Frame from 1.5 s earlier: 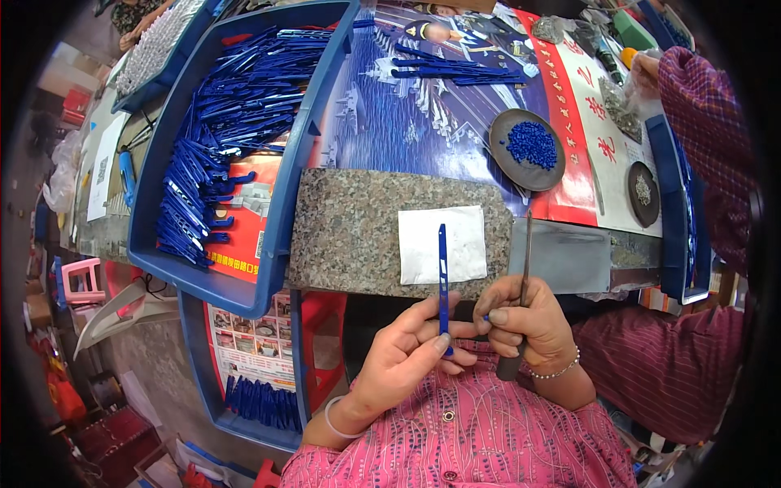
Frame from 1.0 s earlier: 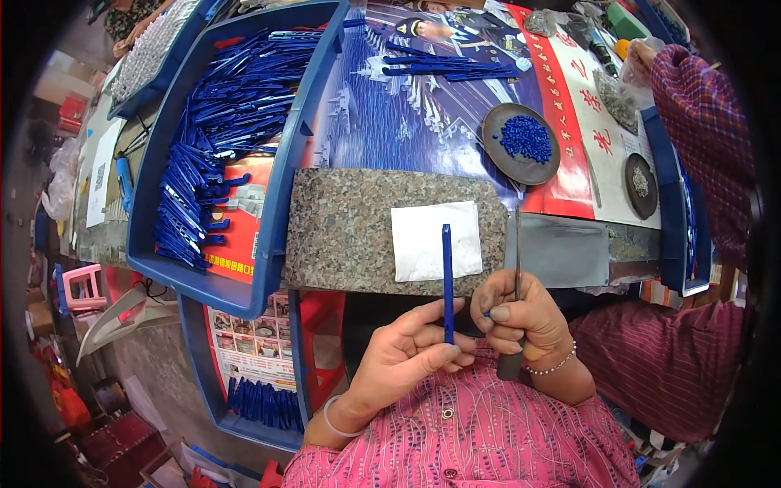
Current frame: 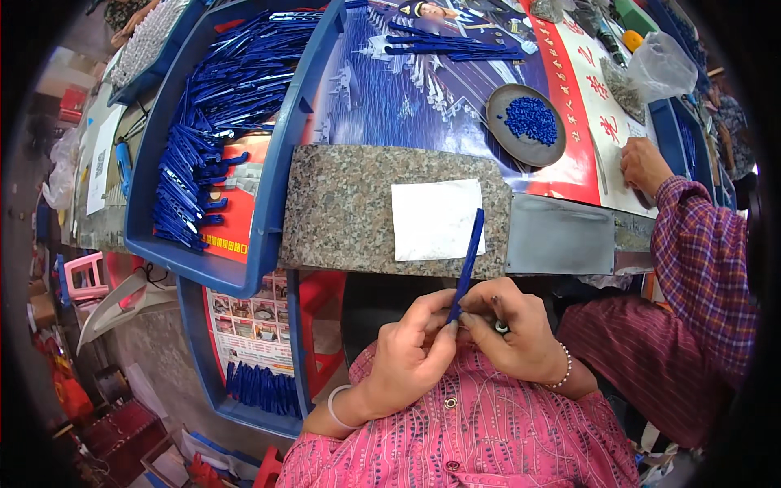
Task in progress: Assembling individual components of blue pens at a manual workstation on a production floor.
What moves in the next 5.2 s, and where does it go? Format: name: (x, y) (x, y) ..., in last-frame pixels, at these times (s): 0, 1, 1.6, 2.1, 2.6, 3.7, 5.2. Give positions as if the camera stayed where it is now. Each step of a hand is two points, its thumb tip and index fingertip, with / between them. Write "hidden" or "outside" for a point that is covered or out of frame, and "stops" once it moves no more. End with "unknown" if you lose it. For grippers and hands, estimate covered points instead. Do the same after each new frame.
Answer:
long blue plastic pen part: (467, 268) (481, 271) (472, 254) (482, 248) (484, 251) (491, 266) (458, 302)
dark-handled screwdriver: (502, 326) (499, 328) (500, 292) (505, 294) (504, 307) (523, 296) (508, 302)
left hand: (450, 328)/(451, 292) (452, 329)/(449, 288) (446, 315)/(446, 275) (454, 311)/(454, 269) (456, 314)/(456, 274) (460, 323)/(466, 281) (470, 314)/(473, 277)
right hand: (469, 318)/(469, 302) (469, 325)/(473, 311) (468, 305)/(464, 298) (472, 305)/(472, 295) (477, 303)/(475, 298) (477, 323)/(485, 294) (505, 290)/(490, 285)

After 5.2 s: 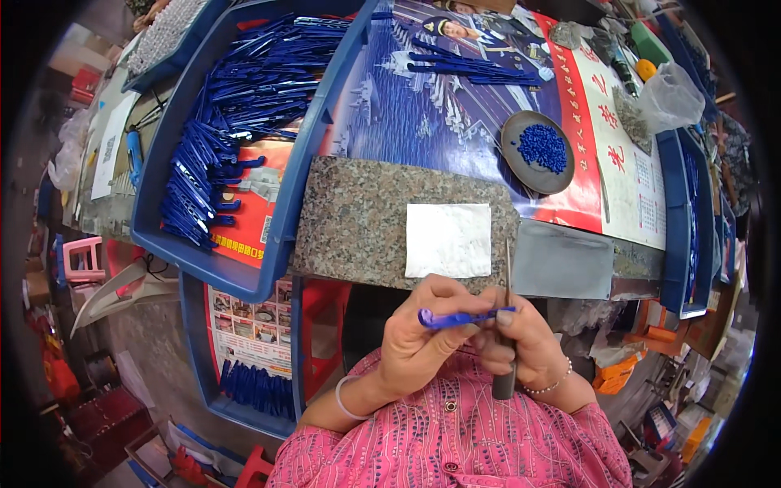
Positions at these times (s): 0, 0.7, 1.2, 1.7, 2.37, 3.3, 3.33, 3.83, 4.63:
long blue plastic pen part: (461, 318) (448, 299) (450, 299) (452, 304) (447, 292) stops
dark-handled screwdriver: (508, 321) (501, 299) (473, 323) (460, 341) (507, 294) (539, 329) (539, 332) (538, 361) (531, 290)
left hand: (472, 330)/(477, 296) (446, 309)/(457, 303) (452, 310)/(459, 312) (455, 311)/(459, 314) (449, 302)/(464, 306) (453, 305)/(463, 310) (454, 306)/(463, 312) (454, 310)/(460, 323) (450, 304)/(459, 317)
right hand: (506, 309)/(492, 304) (501, 295)/(485, 273) (492, 310)/(463, 280) (488, 323)/(459, 280) (503, 301)/(485, 278) (515, 324)/(489, 302) (516, 332)/(493, 307) (467, 318)/(464, 302) (487, 284)/(476, 275)

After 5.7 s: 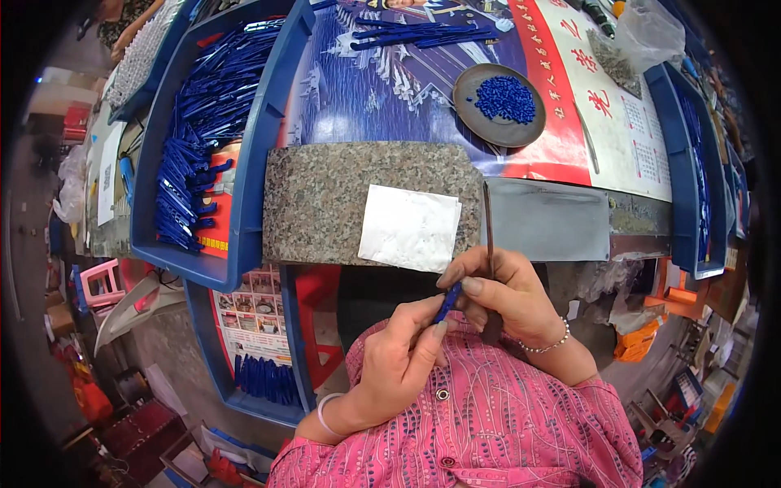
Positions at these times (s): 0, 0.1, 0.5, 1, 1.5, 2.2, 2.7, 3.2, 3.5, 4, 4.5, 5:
long blue plastic pen part: (444, 310) (444, 310) (433, 305) (437, 307) (435, 313) (424, 317) (406, 316) (416, 319) (433, 311) (447, 318) (460, 311) (463, 317)
dark-handled screwdriver: (491, 261) (489, 260) (474, 272) (472, 272) (483, 276) (479, 234) (478, 247) (462, 270) (489, 284) (496, 288) (491, 292) (500, 295)
left hand: (439, 327)/(438, 301) (437, 326)/(438, 303) (427, 318)/(427, 296) (428, 325)/(421, 305) (427, 328)/(427, 309) (414, 319)/(426, 307) (399, 302)/(422, 296) (408, 313)/(426, 305) (431, 324)/(432, 305) (444, 327)/(439, 308) (446, 337)/(444, 317) (450, 342)/(448, 321)
right hand: (466, 282)/(448, 281) (464, 283)/(446, 281) (444, 306)/(432, 278) (444, 308)/(434, 290) (455, 301)/(432, 284) (460, 244)/(445, 231) (446, 281)/(433, 258) (430, 310)/(419, 280) (450, 313)/(441, 282) (459, 315)/(449, 286) (463, 320)/(456, 305) (471, 326)/(456, 305)

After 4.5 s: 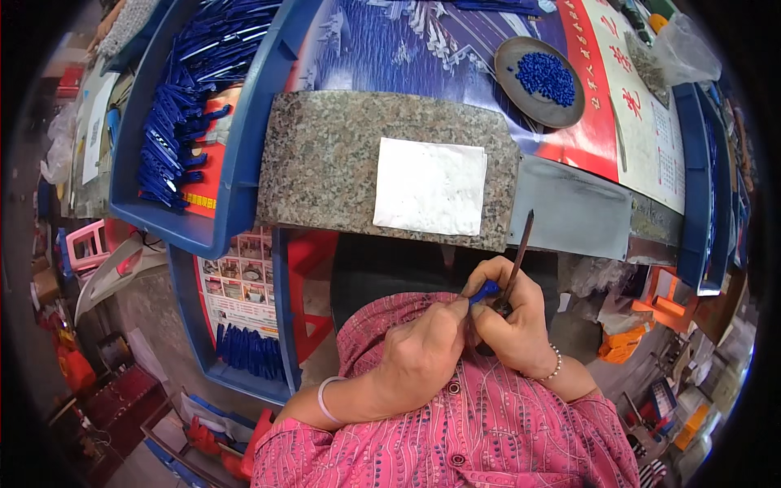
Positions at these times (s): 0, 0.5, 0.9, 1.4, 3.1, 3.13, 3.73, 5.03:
long blue plastic pen part: (477, 296) (480, 303) (480, 297) (467, 307) (468, 295) (468, 295) (444, 257) (449, 228)
dark-handled screwdriver: (512, 279) (523, 284) (510, 282) (520, 271) (521, 276) (522, 274) (516, 221) (490, 304)
left hand: (458, 324)/(461, 302) (462, 330)/(464, 307) (460, 327)/(463, 305) (457, 320)/(464, 302) (457, 309)/(466, 302) (457, 308)/(466, 301) (431, 270)/(447, 263) (441, 268)/(450, 284)
right hand: (479, 307)/(474, 290) (489, 314)/(474, 290) (484, 307)/(469, 291) (487, 287)/(474, 276) (481, 299)/(471, 272) (483, 296)/(472, 271) (501, 229)/(481, 212) (433, 270)/(436, 257)

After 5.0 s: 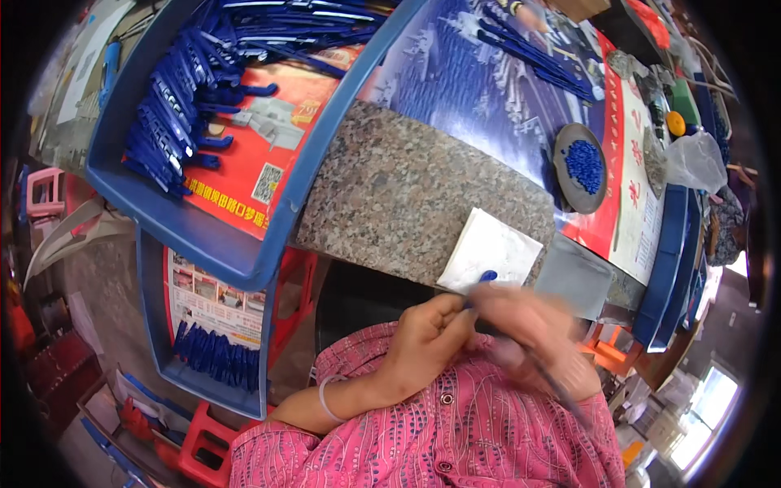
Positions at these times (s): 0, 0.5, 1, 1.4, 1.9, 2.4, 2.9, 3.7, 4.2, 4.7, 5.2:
long blue plastic pen part: (484, 279) (473, 305) (467, 295) (467, 296) (483, 357) (472, 377) (473, 378) (474, 375) (477, 379) (466, 371) (453, 367)
dark-handled screwdriver: (532, 357) (555, 351) (626, 420) (606, 341) (549, 312) (538, 306) (528, 306) (525, 305) (530, 315) (590, 290) (637, 212)
left hand: (472, 314)/(474, 328) (473, 309)/(477, 322) (467, 307)/(472, 316) (468, 310)/(476, 316) (479, 358)/(487, 348) (477, 345)/(491, 360) (476, 341)/(490, 362) (476, 341)/(489, 359) (484, 349)/(488, 362) (475, 344)/(481, 354) (459, 342)/(467, 348)
right hand: (492, 324)/(485, 310) (509, 318)/(500, 299) (571, 388)/(591, 342) (588, 333)/(552, 285) (519, 331)/(505, 319) (513, 339)/(502, 334) (503, 335)/(501, 335) (503, 333)/(498, 333) (508, 344)/(495, 343) (560, 312)/(581, 268) (627, 208)/(639, 188)

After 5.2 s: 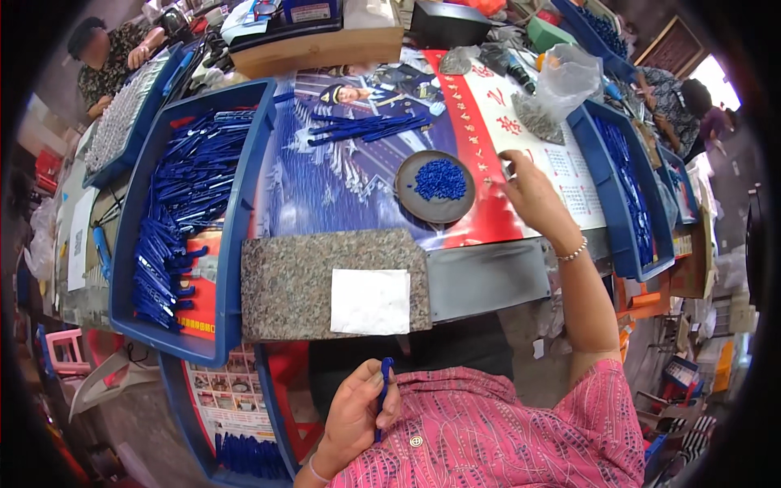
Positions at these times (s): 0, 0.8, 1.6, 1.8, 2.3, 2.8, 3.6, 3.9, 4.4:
long blue plastic pen part: (383, 395) (388, 385) (394, 369) (395, 367) (391, 360) stops
dark-handled screwdriver: (505, 181) (475, 193) stops
metal tweezers: hidden hidden (492, 279) (455, 292) (444, 297) (438, 295) (435, 298) (437, 311) (434, 299)
left hand: (377, 374)/(389, 378) (383, 362)/(398, 364) (385, 344)/(404, 345) (386, 343)/(404, 347) (382, 337)/(404, 347) stops
right hand: (504, 182)/(506, 156) (522, 184)/(512, 169) (472, 296)/(465, 293) (431, 316)/(430, 304) (409, 320)/(413, 304) (404, 319)/(409, 310) (403, 324)/(406, 314) (401, 332)/(406, 323) (405, 325)/(408, 318)

